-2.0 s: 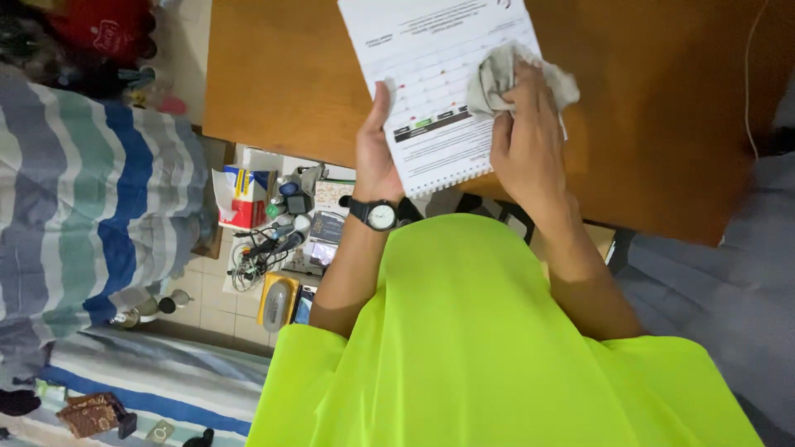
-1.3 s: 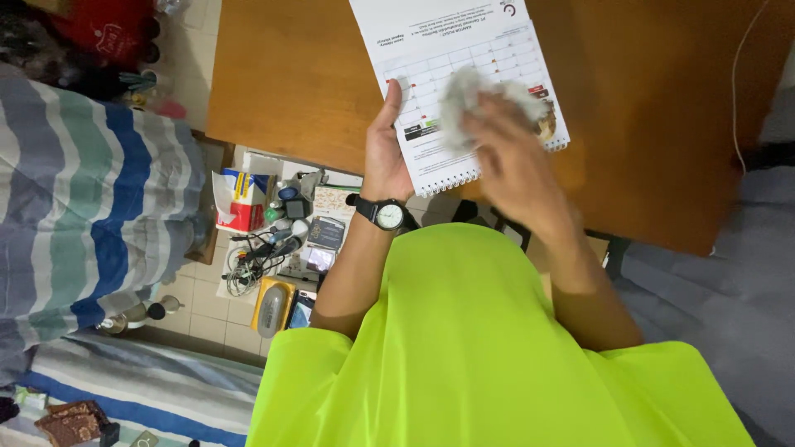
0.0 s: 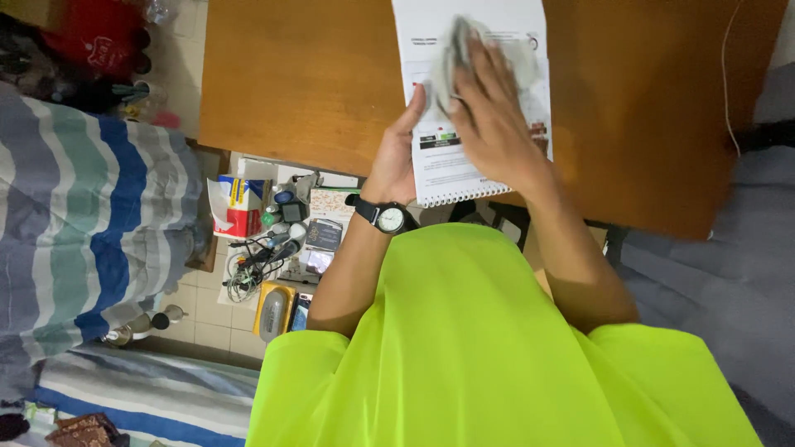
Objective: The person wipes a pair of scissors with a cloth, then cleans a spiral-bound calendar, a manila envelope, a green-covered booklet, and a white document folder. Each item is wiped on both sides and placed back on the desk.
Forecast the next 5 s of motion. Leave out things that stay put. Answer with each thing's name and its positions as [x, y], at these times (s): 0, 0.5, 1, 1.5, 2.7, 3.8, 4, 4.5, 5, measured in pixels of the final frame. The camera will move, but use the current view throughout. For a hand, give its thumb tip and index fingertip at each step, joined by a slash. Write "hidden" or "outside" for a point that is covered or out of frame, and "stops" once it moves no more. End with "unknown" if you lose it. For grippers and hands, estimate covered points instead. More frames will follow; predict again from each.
white spiral-bound desk calendar: [472, 89] [459, 82] [450, 68] [474, 116] [397, 107] [435, 154] [431, 145] [434, 160] [434, 163]
light grey wiping cloth: [479, 62] [475, 77] [465, 114] [483, 27] [485, 123] stops
left hand: [423, 88]/[466, 82] [400, 81]/[436, 77] [389, 66]/[440, 61] [429, 116]/[467, 117] [345, 120]/[374, 111] [394, 121]/[390, 123] [386, 118]/[400, 120] [401, 126]/[421, 127] [400, 125]/[420, 130]
right hand: [446, 99]/[452, 40] [473, 111]/[461, 67] [455, 151]/[449, 108] [471, 55]/[475, 6] [487, 135]/[469, 133] [530, 103]/[539, 69] [480, 167]/[483, 132] [469, 197]/[475, 159] [471, 201]/[480, 149]

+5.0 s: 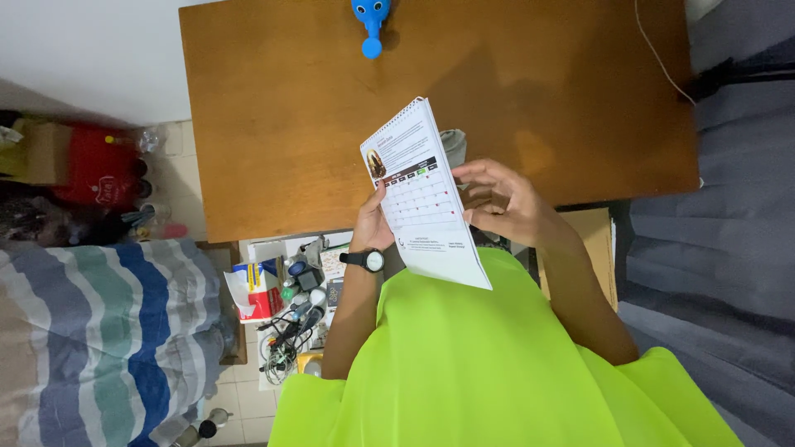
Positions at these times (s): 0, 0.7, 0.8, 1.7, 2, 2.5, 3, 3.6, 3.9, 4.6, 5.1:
white spiral-bound desk calendar: [424, 196] [419, 206] [419, 206] [422, 201] [422, 206] [427, 191] [433, 184] [504, 133] [535, 89] [577, 29] outside
left hand: [385, 174]/[403, 173] [382, 182]/[397, 179] [382, 180]/[398, 180] [374, 191]/[393, 186] [347, 196]/[387, 194] [370, 197]/[401, 217] [384, 196]/[417, 224] [444, 117]/[448, 113] [476, 78]/[480, 81] outside/[539, 7] outside
right hand: [465, 218]/[458, 172] [457, 233]/[446, 172] [455, 235]/[445, 173] [476, 208]/[470, 186] [486, 221]/[477, 202] [477, 196]/[472, 186] [492, 198]/[484, 191] [570, 142]/[596, 101] [612, 66]/[611, 57] [638, 15]/[639, 14] outside

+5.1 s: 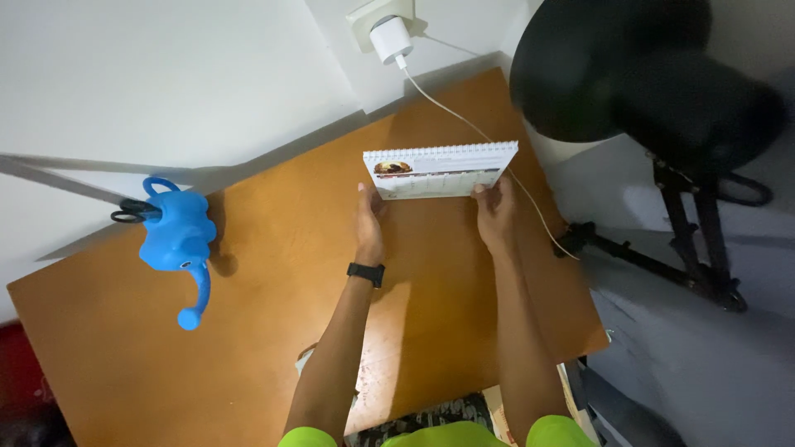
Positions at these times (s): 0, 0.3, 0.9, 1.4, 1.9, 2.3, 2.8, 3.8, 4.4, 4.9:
white spiral-bound desk calendar: [439, 171] [443, 165] [445, 148] [448, 137] stops
manila envelope: [497, 410] [497, 410] [497, 410] [497, 410] [497, 410] [497, 410] [497, 410] [536, 421] outside outside
left hand: [363, 179]/[381, 179] [395, 176]/[391, 178] [396, 163]/[395, 163] [390, 263]/[381, 251] outside outside outside [506, 430]/[490, 415] outside outside
right hand: [480, 185]/[486, 177] [467, 190]/[508, 173] [447, 196]/[488, 161] [447, 273]/[463, 241] outside outside outside [568, 424]/[575, 428] outside outside

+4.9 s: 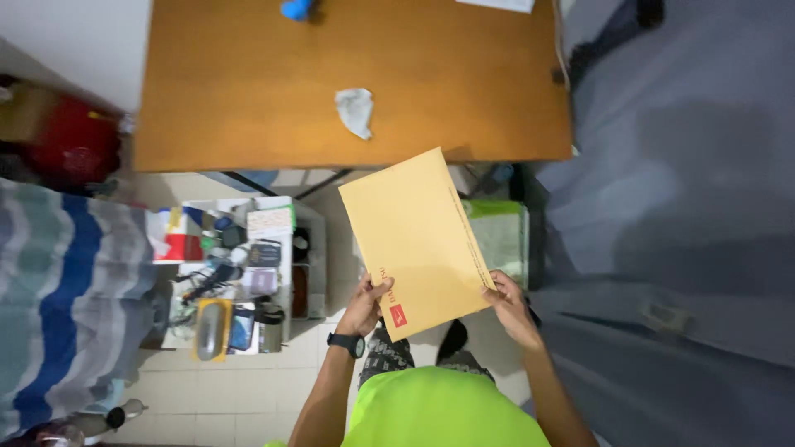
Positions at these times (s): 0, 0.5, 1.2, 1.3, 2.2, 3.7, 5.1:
light grey wiping cloth: [355, 110] [355, 110] [383, 88] [390, 74] [370, 112] [347, 78] [346, 123]
manila envelope: [417, 243] [276, 179] [310, 91] [333, 99] [338, 68] [350, 117] [316, 111]
left hand: [394, 279]/[390, 269] [269, 216]/[265, 210] [304, 130]/[301, 127] [323, 141]/[319, 140] [290, 49]/[277, 55] [304, 159]/[304, 165] [287, 166]/[281, 168]
right hand: [481, 286]/[482, 279] [362, 188]/[370, 186] [390, 85]/[388, 77] [398, 65]/[395, 60] [366, 121]/[365, 113] [343, 86]/[337, 68] [343, 129]/[334, 125]

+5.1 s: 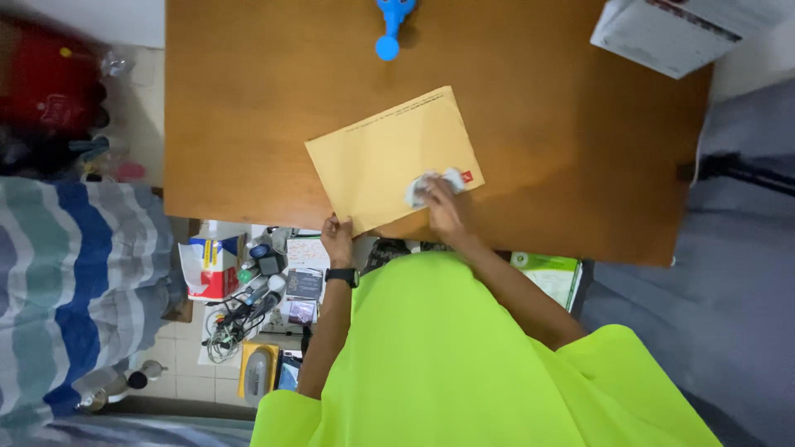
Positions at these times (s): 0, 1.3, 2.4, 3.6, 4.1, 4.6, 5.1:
light grey wiping cloth: [432, 187] [417, 184] [433, 109] [425, 121] [355, 196] [452, 119] [500, 171]
left hand: [350, 216]/[343, 219] [352, 213]/[354, 216] [350, 216]/[353, 218] [357, 225]/[335, 209] [329, 223]/[335, 217] [366, 238]/[358, 204] [367, 225]/[364, 204]
right hand: [429, 198]/[418, 190] [408, 201]/[398, 188] [412, 126]/[410, 103] [407, 142]/[402, 122] [349, 216]/[335, 203] [436, 134]/[435, 112] [460, 197]/[467, 162]

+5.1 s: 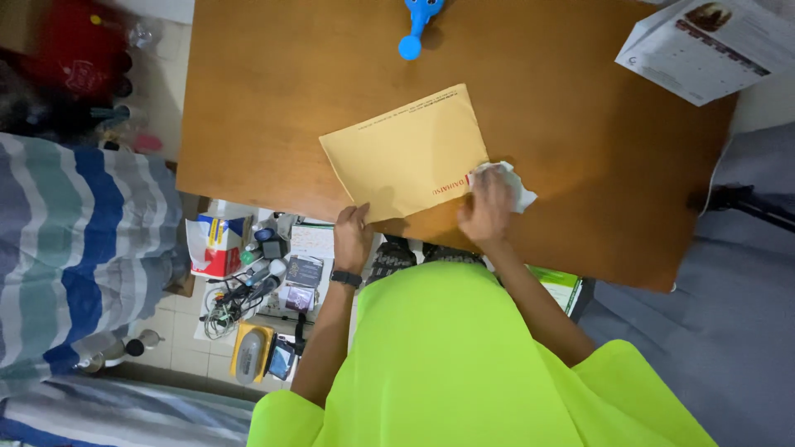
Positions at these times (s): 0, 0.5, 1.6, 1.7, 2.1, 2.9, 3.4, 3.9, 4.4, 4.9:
light grey wiping cloth: [504, 185] [528, 170] [528, 170] [528, 170] [534, 159] [435, 109] [352, 171] [408, 136] [403, 184] [396, 180]
manila envelope: [405, 151] [413, 156] [416, 160] [415, 160] [421, 157] stops
left hand: [369, 224]/[368, 204] [375, 204]/[383, 188] [347, 134]/[341, 136] [351, 137]/[345, 139] [347, 148]/[344, 151] [348, 158]/[347, 154] [336, 158]/[345, 159] [362, 187]/[353, 179] [363, 186]/[362, 185] [369, 197]/[370, 195]
right hand: [461, 207]/[472, 173] [428, 184]/[416, 174] [472, 161]/[482, 157] [472, 159]/[481, 155] [525, 168]/[534, 153] [429, 127]/[430, 113] [359, 190]/[351, 178] [419, 156]/[409, 135] [415, 196]/[402, 187] [407, 188]/[396, 182]

